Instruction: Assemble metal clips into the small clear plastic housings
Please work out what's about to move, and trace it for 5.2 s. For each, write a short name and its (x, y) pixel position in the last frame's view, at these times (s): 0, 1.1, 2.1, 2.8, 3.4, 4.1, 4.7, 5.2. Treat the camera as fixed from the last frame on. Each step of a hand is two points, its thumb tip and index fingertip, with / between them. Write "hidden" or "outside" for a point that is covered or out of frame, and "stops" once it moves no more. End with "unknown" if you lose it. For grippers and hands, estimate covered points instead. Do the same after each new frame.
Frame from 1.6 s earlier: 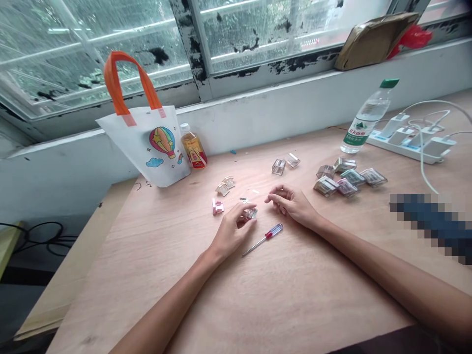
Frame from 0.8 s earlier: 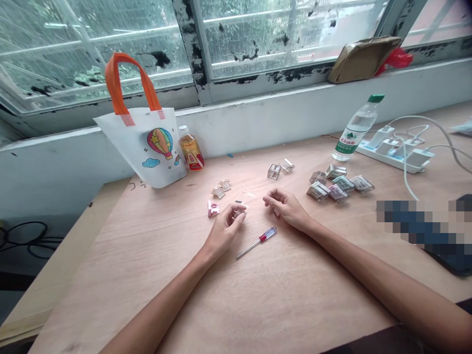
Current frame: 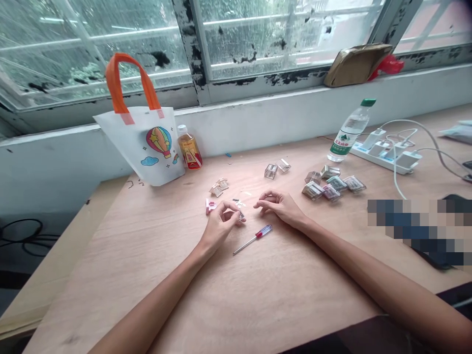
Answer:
red and purple handled screwdriver: (254, 239) (254, 239) (254, 239) (254, 239) (254, 239) (255, 232) (263, 198) (262, 198)
small clear plastic insert with metal blades: (240, 216) (245, 215) (247, 217) (248, 219) (250, 221) (238, 209) stops
left hand: (244, 211)/(238, 212) (253, 221)/(252, 201) (256, 224)/(251, 202) (257, 226)/(256, 202) (258, 230)/(257, 204) (246, 212)/(242, 202) (241, 207)/(246, 205) (242, 206)/(247, 205)
right hand: (258, 202)/(261, 202) (254, 213)/(252, 215) (254, 214)/(251, 220) (254, 216)/(251, 220) (254, 218)/(250, 214) (268, 223)/(265, 224) (279, 191)/(276, 188) (278, 192)/(273, 186)

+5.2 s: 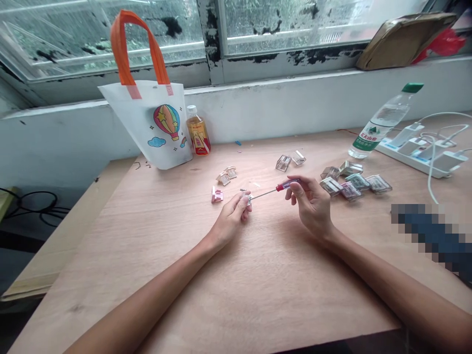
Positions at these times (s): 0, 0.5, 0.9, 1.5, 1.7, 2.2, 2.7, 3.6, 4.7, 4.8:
red and purple handled screwdriver: (274, 190) (275, 189) (274, 190) (276, 193) (276, 193) (272, 195) (274, 194) hidden (304, 199) (304, 199)
left hand: (250, 197)/(255, 196) (251, 199)/(257, 203) (250, 199)/(254, 193) (252, 200)/(256, 192) (253, 202)/(258, 194) (251, 200)/(257, 193) (252, 200)/(256, 193) (250, 198)/(256, 193) (261, 210)/(257, 191) (261, 210)/(257, 192)
right hand: (292, 184)/(287, 178) (291, 185)/(292, 168) (293, 187)/(295, 172) (290, 190)/(292, 174) (287, 190)/(293, 173) (282, 196)/(286, 176) (286, 191)/(288, 173) (284, 182)/(282, 176) (382, 353)/(364, 334) (382, 345)/(366, 334)

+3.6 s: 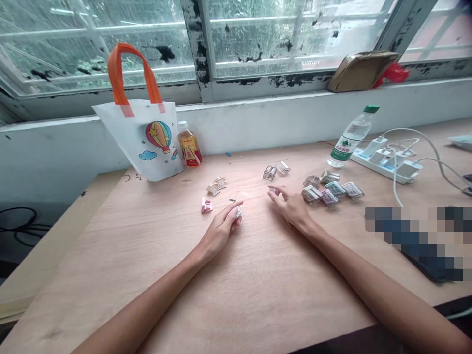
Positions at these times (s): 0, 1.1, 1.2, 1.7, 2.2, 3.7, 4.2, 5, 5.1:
small clear plastic insert with metal blades: (238, 213) (240, 214) (241, 216) (252, 211) (250, 210) (224, 190) (218, 192) (222, 192) (221, 192)
left hand: (238, 209)/(245, 203) (248, 219)/(245, 202) (249, 219)/(245, 202) (260, 217)/(258, 199) (257, 215)/(259, 200) (234, 192)/(229, 182) (228, 192)/(222, 183) (231, 192)/(227, 184) (232, 192)/(228, 185)
right hand: (270, 192)/(268, 186) (362, 353)/(344, 335) (360, 344)/(346, 334) (270, 216)/(268, 221) (257, 207)/(260, 215) (239, 200)/(234, 201) (237, 205)/(231, 205) (239, 202)/(236, 203) (240, 200)/(237, 202)

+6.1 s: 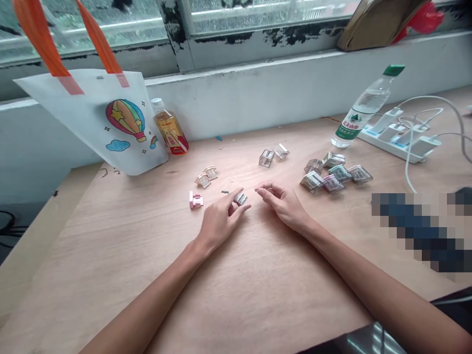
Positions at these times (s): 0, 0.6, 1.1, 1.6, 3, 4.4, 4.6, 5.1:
left hand: (249, 208)/(244, 190) (245, 204)/(242, 191) (251, 207)/(248, 192) (248, 214)/(250, 194) (247, 212)/(247, 192) (247, 214)/(247, 192) (251, 213)/(249, 192) (253, 214)/(253, 195)
right hand: (257, 192)/(255, 195) (260, 190)/(260, 187) (252, 203)/(252, 202) (245, 207)/(244, 208) (245, 206)/(245, 206) (248, 217)/(248, 216) (252, 208)/(253, 209) (248, 208)/(247, 210)

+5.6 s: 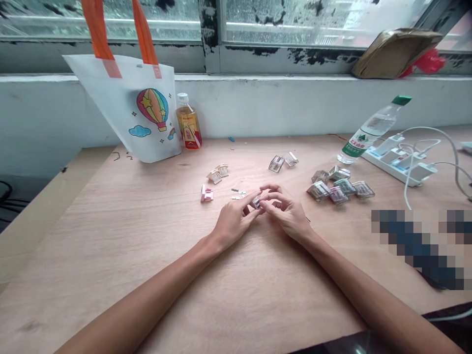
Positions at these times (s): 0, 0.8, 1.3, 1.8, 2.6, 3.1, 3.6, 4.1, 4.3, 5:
red and purple handled screwdriver: hidden hidden (284, 187) (283, 195) (280, 198) (279, 201) (279, 199) (293, 182) (293, 185) (293, 194)
small clear plastic insert with metal blades: (257, 202) (257, 205) (264, 213) (265, 214) (265, 215) (266, 216) (266, 215) (264, 211) stops
pink plastic end cap: (206, 194) (206, 194) (206, 194) (206, 194) (206, 194) (206, 194) (206, 194) (206, 194) (206, 194) (217, 201)
left hand: (264, 210)/(265, 192) (263, 212)/(263, 191) (269, 220)/(266, 201) (271, 223)/(264, 210) (271, 222)/(266, 213) (271, 222)/(267, 213) (270, 221)/(267, 213) (267, 217)/(268, 207) (265, 216)/(269, 202) (223, 209)/(222, 190)
right hand: (262, 204)/(260, 207) (270, 196)/(269, 187) (282, 189)/(280, 186) (291, 186)/(293, 184) (288, 189)/(289, 179) (283, 195)/(283, 179) (281, 195)/(283, 180) (289, 183)/(289, 169) (278, 189)/(271, 186) (266, 214)/(264, 210)

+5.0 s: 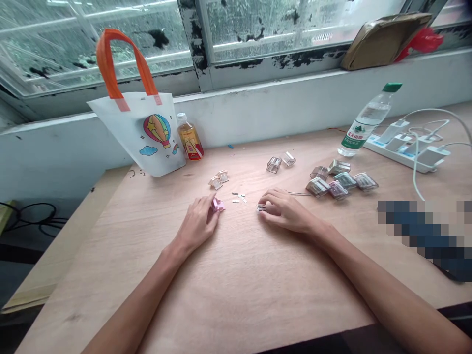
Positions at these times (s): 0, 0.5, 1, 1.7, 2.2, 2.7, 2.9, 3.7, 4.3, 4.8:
small clear plastic insert with metal blades: (262, 207) (250, 215) (249, 215) (251, 215) (246, 215) (244, 211) (243, 210) (239, 204) (241, 207) (243, 208)
pink plastic end cap: (218, 205) (243, 218) (242, 217) (244, 217) (240, 215) (240, 213) (238, 213) (233, 205) (234, 207) (237, 209)
clear plastic housing: (274, 164) (274, 164) (274, 164) (274, 164) (274, 164) (274, 164) (274, 164) (264, 165) (247, 206) (247, 208)
left hand: (223, 211)/(221, 194) (246, 227)/(249, 210) (244, 225)/(249, 209) (247, 225)/(252, 210) (245, 224)/(248, 208) (244, 221)/(247, 205) (242, 222)/(246, 206) (238, 214)/(236, 199) (240, 217)/(241, 199) (239, 219)/(243, 200)
right hand: (263, 213)/(261, 210) (250, 222)/(247, 213) (249, 222)/(244, 214) (250, 224)/(243, 213) (247, 223)/(242, 212) (251, 218)/(237, 217) (250, 220)/(237, 218) (266, 171)/(259, 161) (249, 216)/(245, 190) (246, 220)/(241, 199)

